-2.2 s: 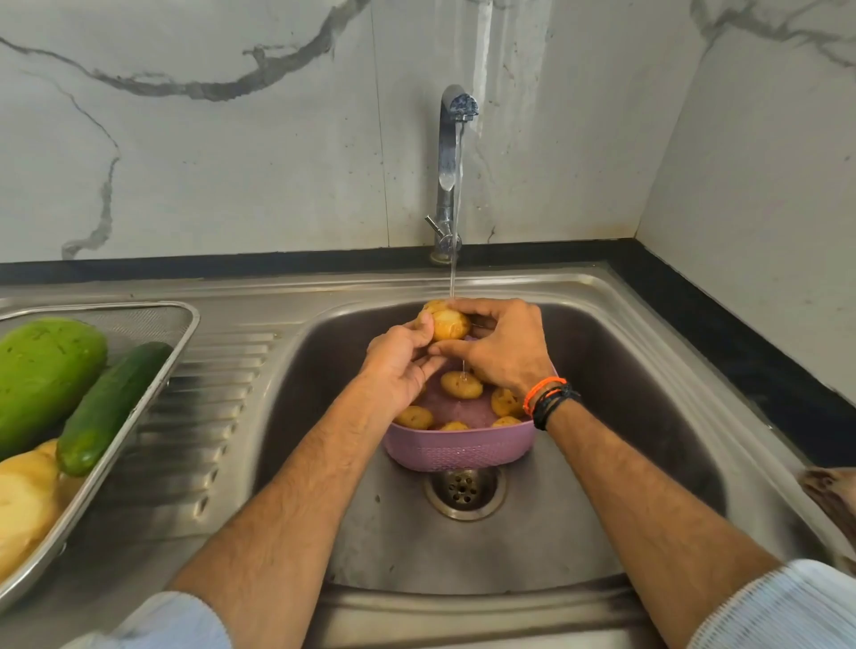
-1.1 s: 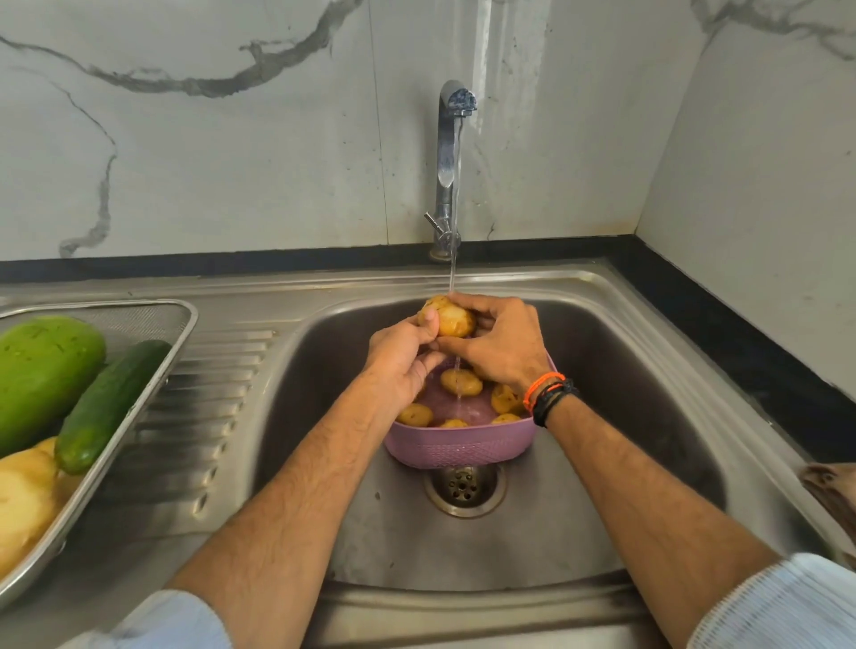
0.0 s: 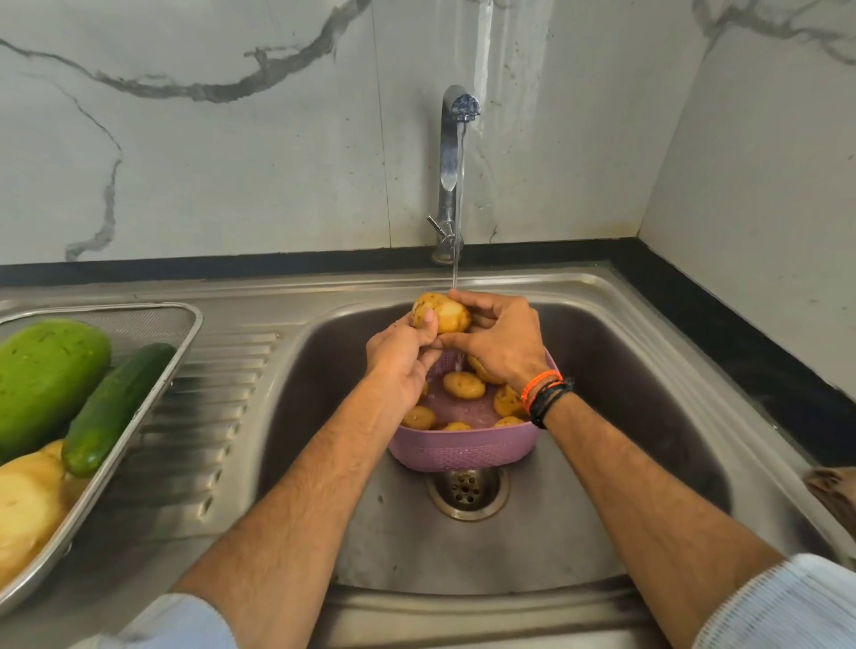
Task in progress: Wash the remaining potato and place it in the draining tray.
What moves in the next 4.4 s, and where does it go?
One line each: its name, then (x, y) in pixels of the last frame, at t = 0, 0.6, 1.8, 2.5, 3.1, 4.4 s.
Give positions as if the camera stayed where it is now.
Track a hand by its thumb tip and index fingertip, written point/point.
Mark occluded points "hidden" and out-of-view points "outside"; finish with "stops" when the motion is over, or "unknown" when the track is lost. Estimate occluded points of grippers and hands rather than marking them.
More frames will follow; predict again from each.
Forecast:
yellow-brown potato: (440, 314) (436, 313) (447, 316) (452, 324) (456, 324) (445, 324)
right hand: (434, 340)/(451, 298) (432, 336)/(454, 299) (447, 348)/(457, 297) (453, 341)/(457, 308) (483, 343)/(462, 301) (437, 343)/(443, 303)

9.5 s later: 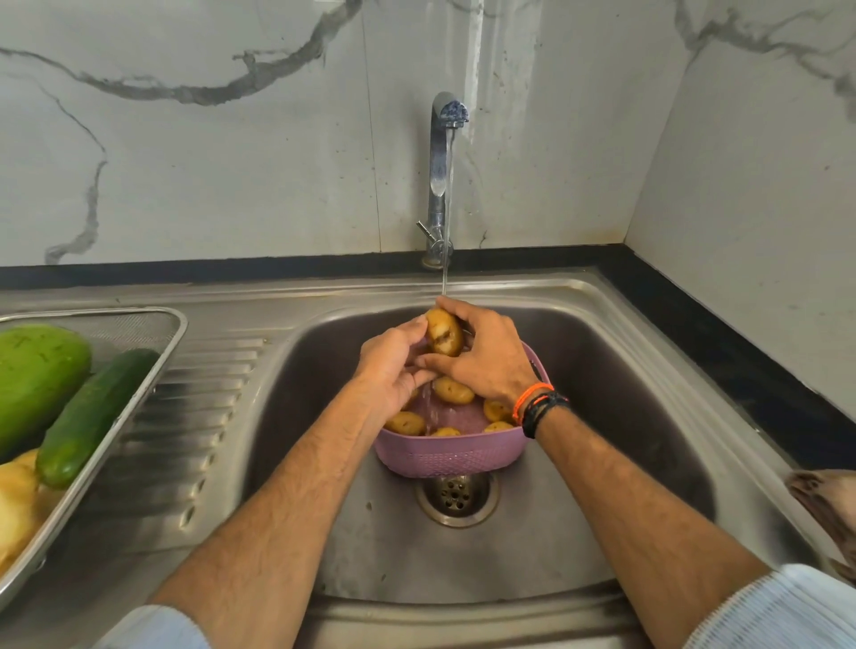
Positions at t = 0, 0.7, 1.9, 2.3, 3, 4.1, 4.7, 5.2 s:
right hand: (421, 359)/(438, 299) (420, 345)/(435, 299) (409, 350)/(433, 307) (421, 344)/(435, 299) (418, 346)/(439, 308) (423, 338)/(444, 309) (434, 324)/(447, 303) (431, 324)/(442, 298)

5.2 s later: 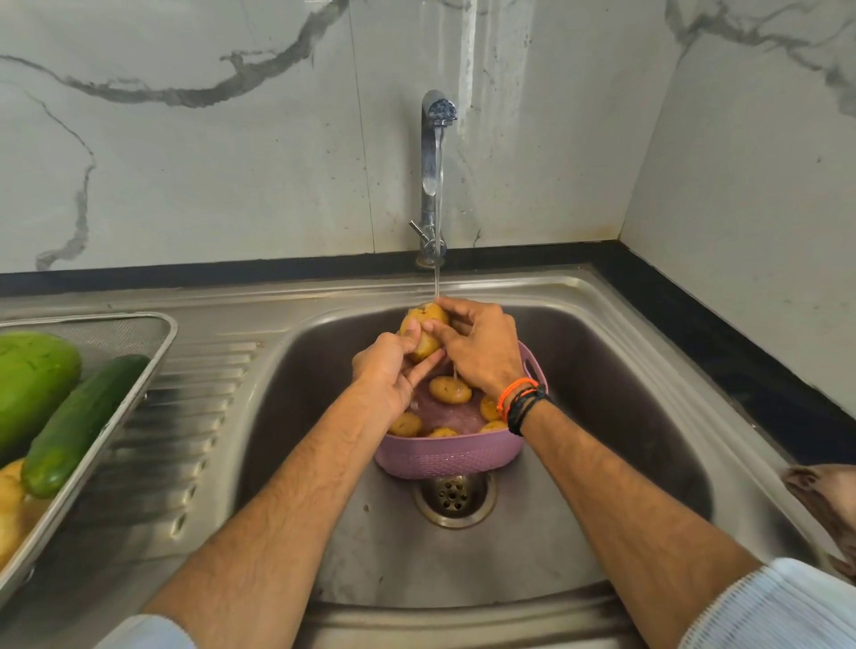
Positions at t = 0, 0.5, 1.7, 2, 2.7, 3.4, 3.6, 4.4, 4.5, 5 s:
left hand: (427, 336)/(424, 331) (423, 323)/(425, 329) (428, 327)/(423, 324) (425, 327)/(422, 327) (428, 338)/(419, 318) (428, 336)/(417, 316) (426, 336)/(418, 316) (422, 320)/(422, 316) (419, 321)/(419, 317) (428, 338)/(428, 317)
right hand: (425, 324)/(436, 298) (444, 315)/(447, 300) (422, 345)/(434, 303) (426, 348)/(430, 306) (426, 343)/(429, 315) (424, 344)/(436, 306) (425, 342)/(436, 305) (440, 350)/(452, 305) (439, 353)/(448, 308) (412, 352)/(433, 300)

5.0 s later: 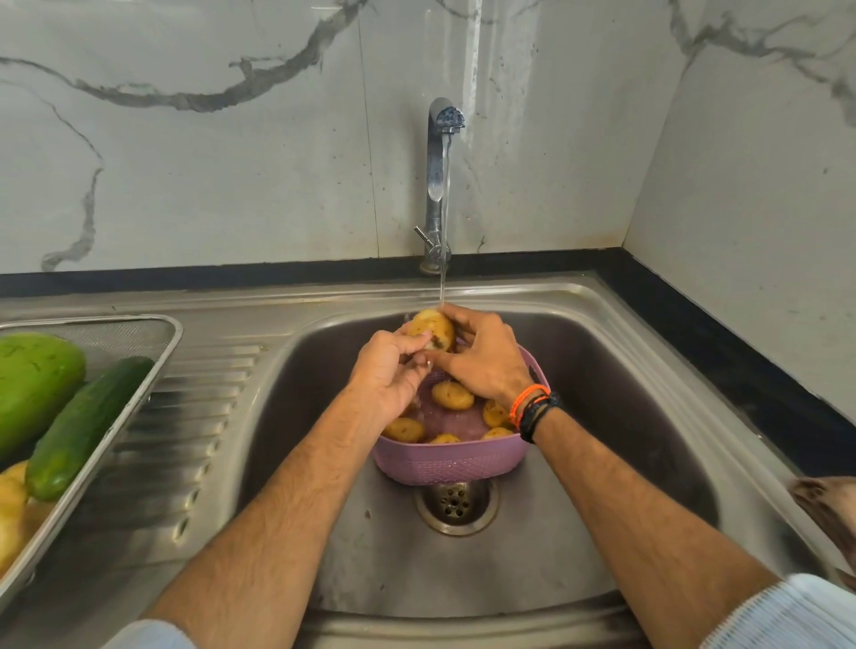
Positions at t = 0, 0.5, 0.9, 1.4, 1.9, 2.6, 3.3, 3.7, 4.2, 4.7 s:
left hand: (432, 343)/(432, 322) (433, 341)/(425, 316) (434, 342)/(428, 317) (434, 340)/(426, 316) (432, 341)/(426, 318) (411, 334)/(421, 322) (419, 337)/(428, 329) (417, 339)/(417, 334) (426, 334)/(425, 331) (429, 333)/(429, 333)
right hand: (416, 357)/(437, 306) (422, 354)/(439, 301) (426, 357)/(440, 301) (423, 353)/(440, 305) (419, 350)/(438, 311) (425, 356)/(445, 324) (425, 358)/(441, 321) (436, 339)/(442, 311) (434, 372)/(438, 311) (432, 370)/(437, 308)

